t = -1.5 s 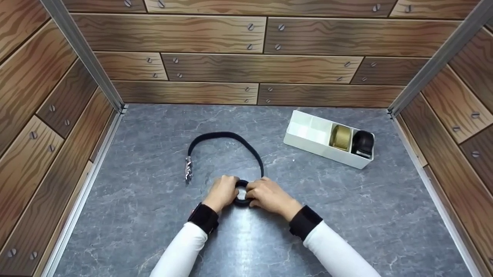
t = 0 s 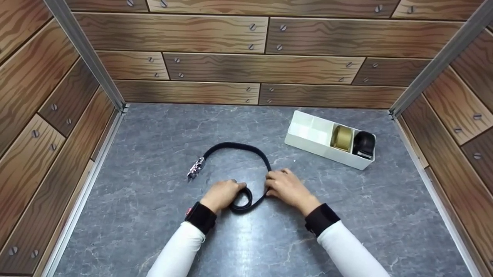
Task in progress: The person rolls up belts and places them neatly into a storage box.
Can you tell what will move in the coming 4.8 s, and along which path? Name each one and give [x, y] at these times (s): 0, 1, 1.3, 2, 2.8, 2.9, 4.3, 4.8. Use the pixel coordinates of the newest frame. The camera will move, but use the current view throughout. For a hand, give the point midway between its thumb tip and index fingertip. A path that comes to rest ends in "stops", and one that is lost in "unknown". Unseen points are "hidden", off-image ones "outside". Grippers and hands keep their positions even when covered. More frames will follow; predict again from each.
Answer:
black belt with silver buckle: [248, 192] [243, 186] [246, 183] stops
right hand: [272, 192] [258, 194] [267, 188] [261, 194] [259, 198] stops

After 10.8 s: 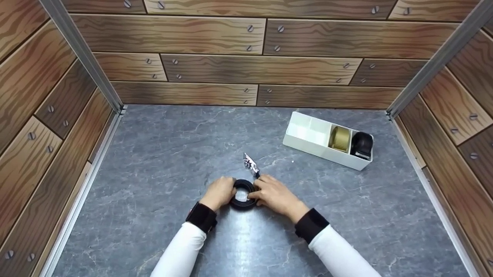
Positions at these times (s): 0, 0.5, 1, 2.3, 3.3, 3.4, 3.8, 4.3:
black belt with silver buckle: [244, 185] [243, 185] [242, 185] [244, 186] [254, 182] [255, 183] [256, 182] [258, 180]
left hand: [242, 191] [240, 192] [241, 190] [245, 192] [253, 184] [255, 184] [258, 184] [257, 180]
right hand: [258, 202] [255, 205] [253, 207] [257, 208] [266, 189] [267, 187] [268, 181] [268, 177]

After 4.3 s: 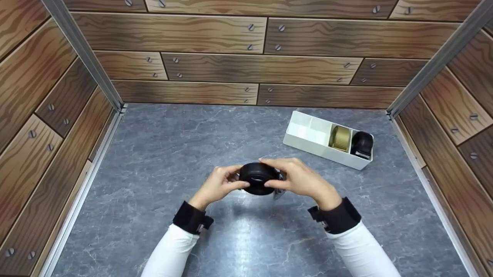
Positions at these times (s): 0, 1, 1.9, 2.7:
black belt with silver buckle: [258, 178] [276, 167] [326, 115] [318, 127]
left hand: [257, 179] [249, 182] [228, 190] [227, 190]
right hand: [268, 176] [282, 162] [334, 116] [325, 125]

